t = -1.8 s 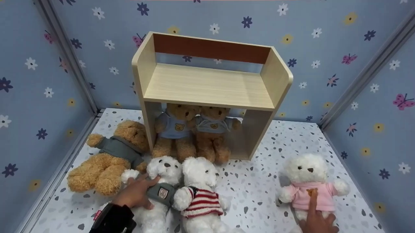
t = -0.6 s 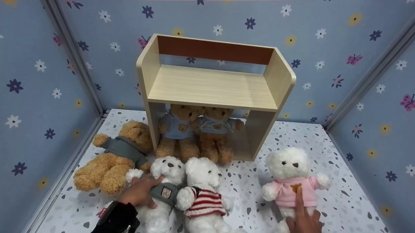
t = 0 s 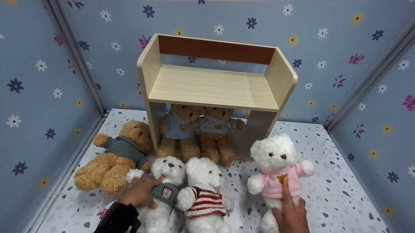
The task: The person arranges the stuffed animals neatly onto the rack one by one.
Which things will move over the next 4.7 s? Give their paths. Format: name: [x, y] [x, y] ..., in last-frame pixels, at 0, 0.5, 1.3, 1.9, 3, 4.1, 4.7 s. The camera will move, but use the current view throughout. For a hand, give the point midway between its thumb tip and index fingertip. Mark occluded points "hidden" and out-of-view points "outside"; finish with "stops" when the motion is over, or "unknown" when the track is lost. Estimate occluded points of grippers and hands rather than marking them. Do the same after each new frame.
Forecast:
white teddy bear in pink shirt: [281, 181] [269, 175] [259, 172] [255, 169] [275, 180] [288, 185] [283, 185]
brown teddy bear in green sweater: [124, 153] [124, 153] [124, 153] [124, 153] [124, 153] [124, 153] [118, 159]
left hand: [156, 188] [157, 188] [156, 189] [156, 188] [156, 188] [111, 167] [109, 180]
right hand: [275, 189] [265, 184] [256, 181] [252, 178] [270, 189] [280, 194] [275, 195]

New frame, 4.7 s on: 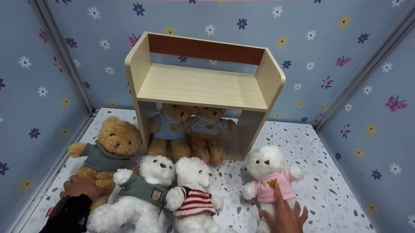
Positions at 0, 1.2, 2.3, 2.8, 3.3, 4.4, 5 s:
brown teddy bear in green sweater: [106, 159] [115, 147] [207, 157] [231, 170] [239, 168] [254, 169] [247, 163]
left hand: [97, 181] [107, 177] [204, 190] [213, 194] [230, 210] [225, 213] [169, 185]
right hand: [264, 193] [264, 203] [220, 196] [217, 186] [235, 179] [234, 190] [229, 182]

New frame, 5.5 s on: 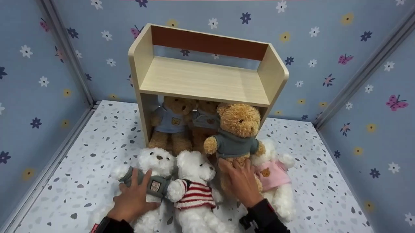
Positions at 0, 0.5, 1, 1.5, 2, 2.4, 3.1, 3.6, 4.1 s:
brown teddy bear in green sweater: [235, 145] [236, 137] [237, 134] [237, 135] [236, 137] [235, 136] [233, 136] [234, 134] [234, 132]
left hand: [151, 183] [151, 184] [149, 184] [149, 184] [157, 166] [160, 147] [158, 180] [153, 176] [152, 177]
right hand: [218, 163] [216, 148] [217, 141] [217, 142] [215, 142] [213, 142] [217, 144] [219, 143] [223, 136]

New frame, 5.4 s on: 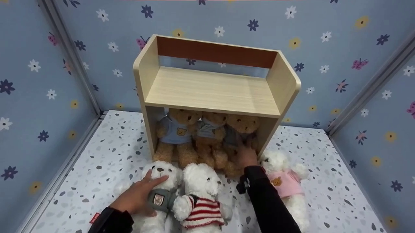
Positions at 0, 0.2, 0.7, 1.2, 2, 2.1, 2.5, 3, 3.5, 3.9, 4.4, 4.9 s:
right hand: [228, 140] [229, 139] [229, 139] [228, 134] [226, 141] [226, 145] [252, 145] [260, 136] [259, 141] [257, 148] [266, 167] [270, 186]

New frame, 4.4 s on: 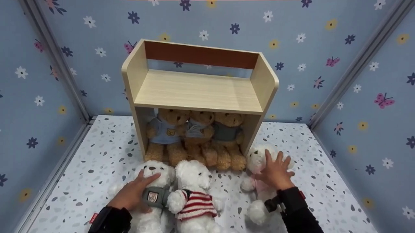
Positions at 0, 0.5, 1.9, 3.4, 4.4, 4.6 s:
white teddy bear in pink shirt: [267, 181] [267, 181] [267, 181] [273, 181] [280, 183] [277, 183]
white teddy bear in green sweater: [148, 195] [143, 198] [135, 201] [132, 201] [125, 164] [136, 137]
left hand: [151, 189] [152, 196] [142, 202] [138, 204] [125, 170] [135, 143]
right hand: [254, 160] [258, 177] [245, 144] [252, 177] [258, 187] [255, 188]

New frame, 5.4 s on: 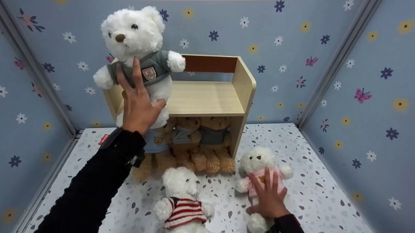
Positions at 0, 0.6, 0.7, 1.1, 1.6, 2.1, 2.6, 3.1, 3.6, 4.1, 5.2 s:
white teddy bear in green sweater: [141, 72] [144, 64] [144, 64] [145, 63] [143, 66] [144, 71] stops
left hand: [145, 78] [148, 69] [148, 69] [147, 67] [146, 69] [150, 80] [146, 88] [141, 93] [166, 158] [183, 214] [181, 213]

